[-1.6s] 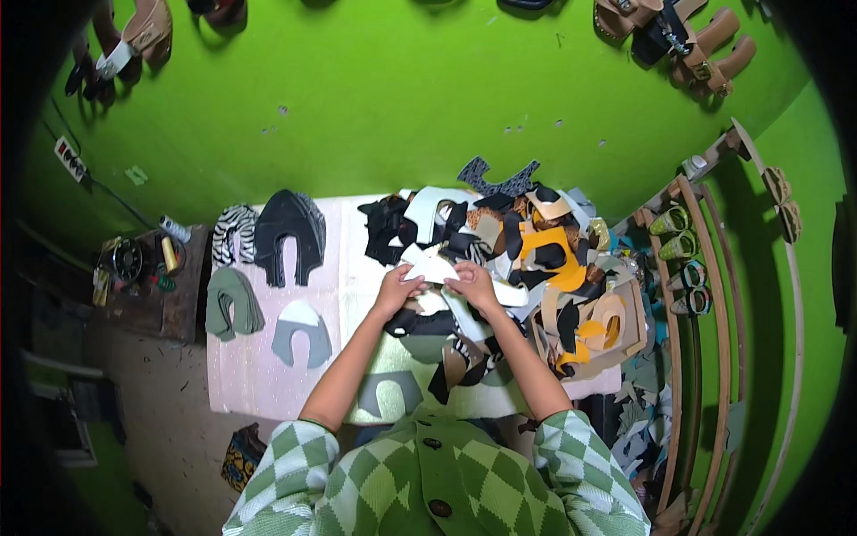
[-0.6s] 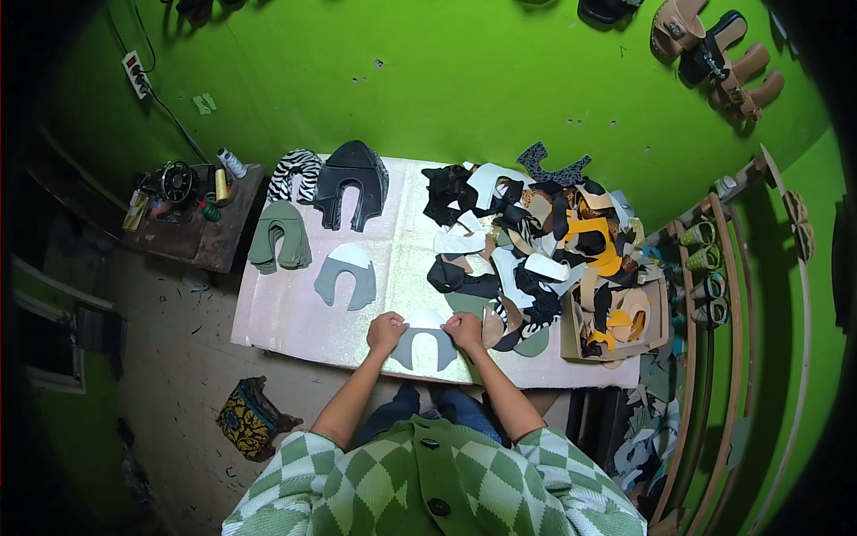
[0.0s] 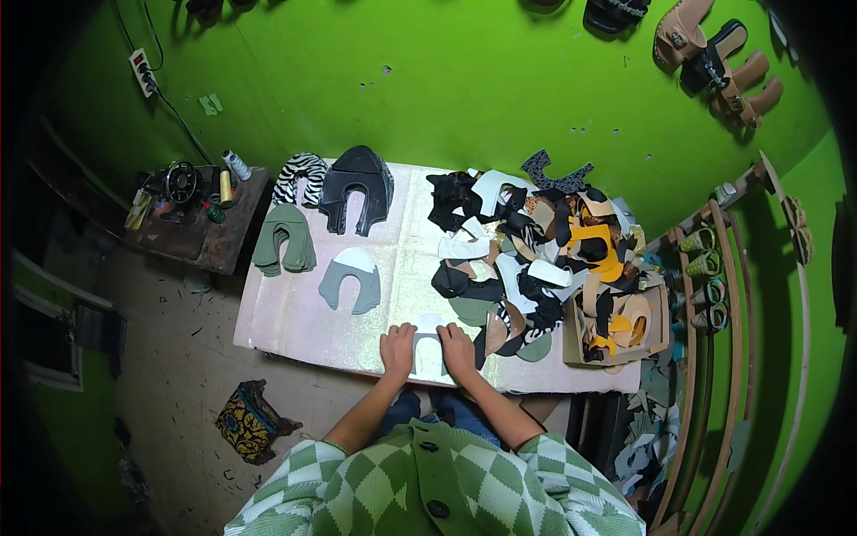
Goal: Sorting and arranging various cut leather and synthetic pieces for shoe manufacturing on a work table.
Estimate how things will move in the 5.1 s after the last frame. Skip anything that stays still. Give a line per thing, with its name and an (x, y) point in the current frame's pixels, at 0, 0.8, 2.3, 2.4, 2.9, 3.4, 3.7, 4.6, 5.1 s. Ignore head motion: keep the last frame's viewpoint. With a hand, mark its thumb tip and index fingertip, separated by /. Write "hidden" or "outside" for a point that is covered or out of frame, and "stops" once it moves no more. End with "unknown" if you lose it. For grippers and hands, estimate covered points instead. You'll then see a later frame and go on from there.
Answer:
white toe cap piece: (428, 323) (432, 323) (359, 259) stops
grey U-shaped upper piece: (427, 336) (433, 337) (354, 272) stops
bunch of grey and white cutouts: hidden hidden hidden hidden hidden hidden hidden (572, 222) (502, 286)
left hand: (413, 339)/(412, 328) (419, 340)/(414, 330) (345, 273)/(342, 265) (343, 275)/(342, 261) unknown
right hand: (444, 339)/(441, 330) (454, 343)/(456, 330) (386, 282)/(391, 282) (385, 282)/(391, 275) (361, 298)/(372, 275) (428, 289)/(428, 276) (490, 302)/(506, 284) (585, 229)/(592, 217) (517, 302)/(512, 277)

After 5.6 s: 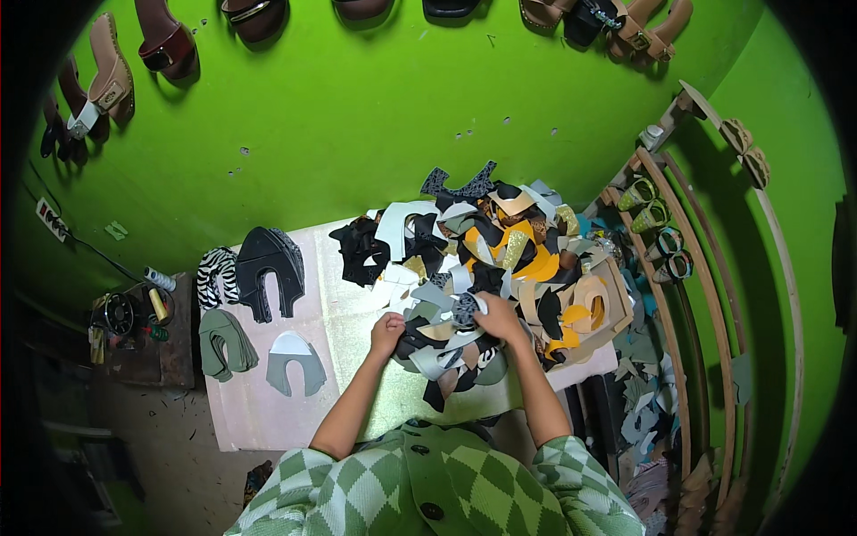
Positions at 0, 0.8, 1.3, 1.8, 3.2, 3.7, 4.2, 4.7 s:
white toe cap piece: hidden hidden (432, 308) (416, 309) (342, 325) stops
grey U-shaped upper piece: hidden hidden hidden hidden hidden (371, 381) (361, 420) (368, 390)
bunch of grey and white cutouts: (442, 315) (449, 320) (453, 343) (453, 343) hidden hidden hidden hidden
left hand: (405, 324)/(404, 318) (411, 364)/(419, 353) (430, 310)/(426, 303) (408, 296)/(407, 295) (396, 319)/(404, 323) (352, 372)/(340, 351) (352, 418)/(356, 413) (351, 398)/(355, 382)
right hand: (472, 320)/(471, 301) (464, 303)/(467, 299) (444, 300)/(446, 290) (455, 297)/(459, 293) (450, 292)/(446, 283) (371, 381)/(372, 377) (374, 415)/(374, 410) (391, 397)/(386, 386)

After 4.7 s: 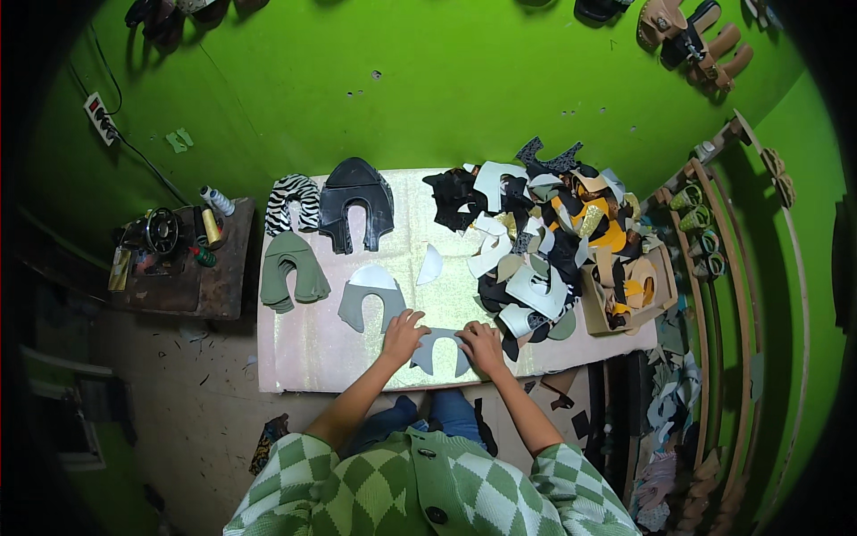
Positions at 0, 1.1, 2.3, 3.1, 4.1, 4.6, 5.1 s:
white toe cap piece: (430, 264) hidden (445, 288) (482, 321) (447, 325) stops
left hand: (420, 343)/(430, 325) (414, 366)/(406, 357) (426, 292)/(420, 285) (470, 294)/(473, 289) (429, 331)/(424, 328) (428, 332)/(422, 329) (424, 350)/(432, 334)
right hand: (463, 344)/(461, 332) (436, 359)/(431, 353) (463, 352)/(463, 346) (497, 325)/(497, 322) (460, 332)/(465, 332) (461, 332)/(469, 335) (459, 347)/(445, 332)

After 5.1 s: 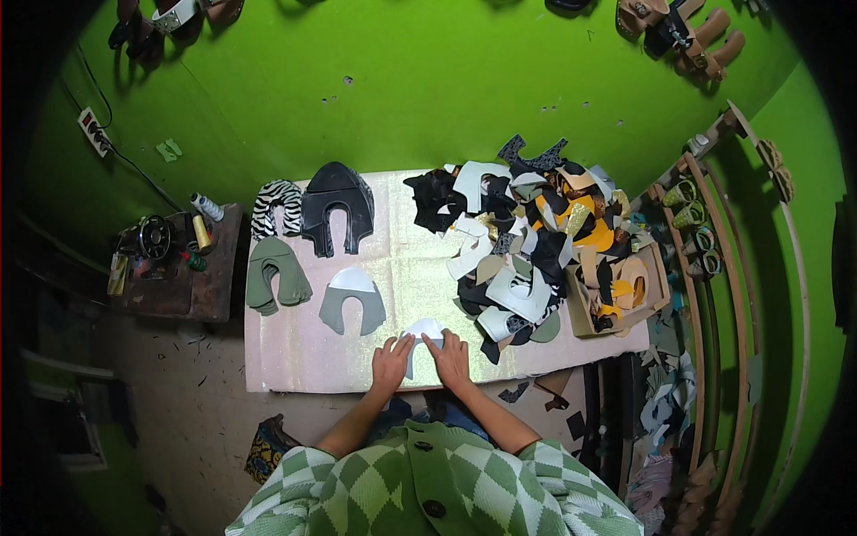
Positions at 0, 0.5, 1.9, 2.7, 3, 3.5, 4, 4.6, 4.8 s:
white toe cap piece: (424, 328) (427, 329) (346, 277) (355, 272) stops
grey U-shaped upper piece: (422, 342) (427, 342) (341, 290) (359, 282) stops
large pale blue upper piece: (477, 176) (477, 176) (477, 176) (477, 176) (477, 176) (486, 170) (477, 178) (481, 245) (479, 255)
left hand: (406, 353)/(412, 337) (407, 351)/(408, 335) (342, 294)/(335, 278) (356, 286)/(354, 267) (415, 275)/(414, 258) (484, 208)/(470, 174) (447, 205)/(451, 189) (445, 260)/(463, 243) (456, 269)/(461, 248)
right hand: (439, 349)/(425, 334) (459, 349)/(451, 335) (374, 297)/(376, 281) (423, 281)/(421, 268) (473, 286)/(481, 262) (501, 273)/(494, 263) (527, 237)/(529, 231) (525, 207)/(520, 177) (513, 230)/(503, 219)

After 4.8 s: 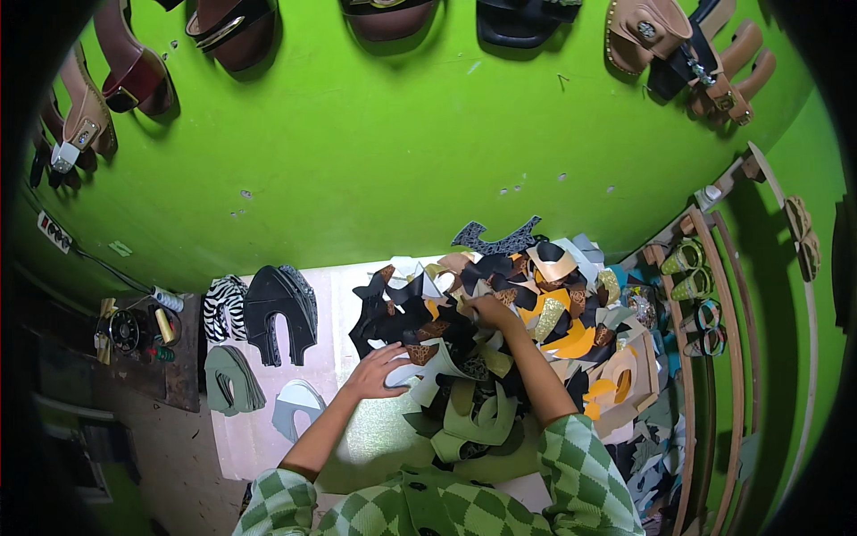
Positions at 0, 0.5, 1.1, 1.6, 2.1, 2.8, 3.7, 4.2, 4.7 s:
grey leopard-print upper piece: hidden hidden hidden hidden hidden hidden (456, 384) (455, 392) (440, 402)
left hand: (402, 384)/(407, 361) (398, 329)/(399, 318) (396, 279)/(398, 264) (375, 286)/(381, 281) (390, 294)/(393, 277) (423, 318)/(426, 303) (427, 336)/(441, 324) (419, 418)/(424, 392) (402, 406)/(408, 399)
right hand: (475, 322)/(464, 308) (434, 295)/(431, 283) (473, 277)/(467, 259) (459, 303)/(447, 299) (485, 281)/(490, 263) (510, 289)/(512, 276) (530, 307)/(521, 296) (473, 369)/(468, 337) (503, 375)/(499, 361)

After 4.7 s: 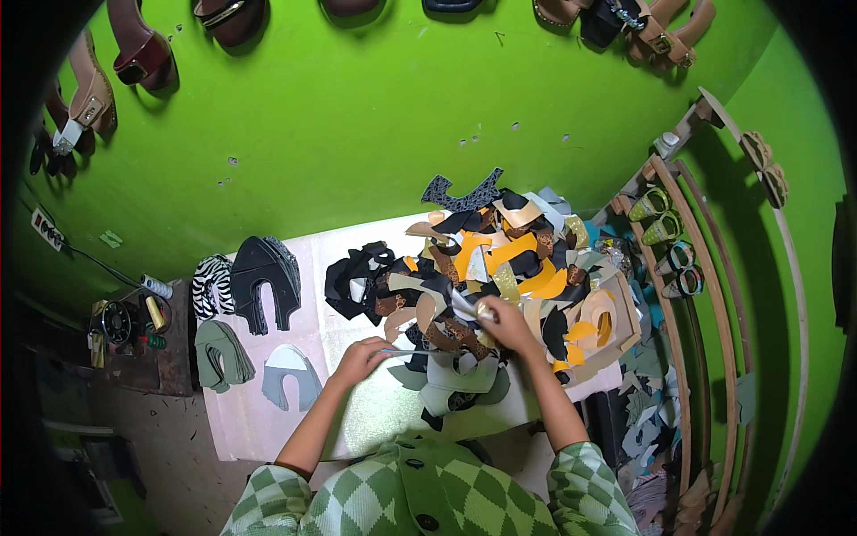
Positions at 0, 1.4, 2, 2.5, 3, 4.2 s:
grey leopard-print upper piece: (426, 351) (456, 241) (467, 233) stops
bunch of black and brown cutouts: hidden (377, 254) (399, 302) (424, 299) (459, 303) (433, 286)
left hand: (389, 357)/(395, 350) (367, 250)/(365, 243) (391, 309)/(391, 302) (389, 315)/(391, 300) (446, 313)/(450, 296) (350, 371)/(346, 352)
right hand: (485, 320)/(480, 306) (486, 291)/(488, 270) (408, 329)/(413, 305) (450, 324)/(448, 311) (483, 318)/(484, 311) (395, 383)/(395, 378)

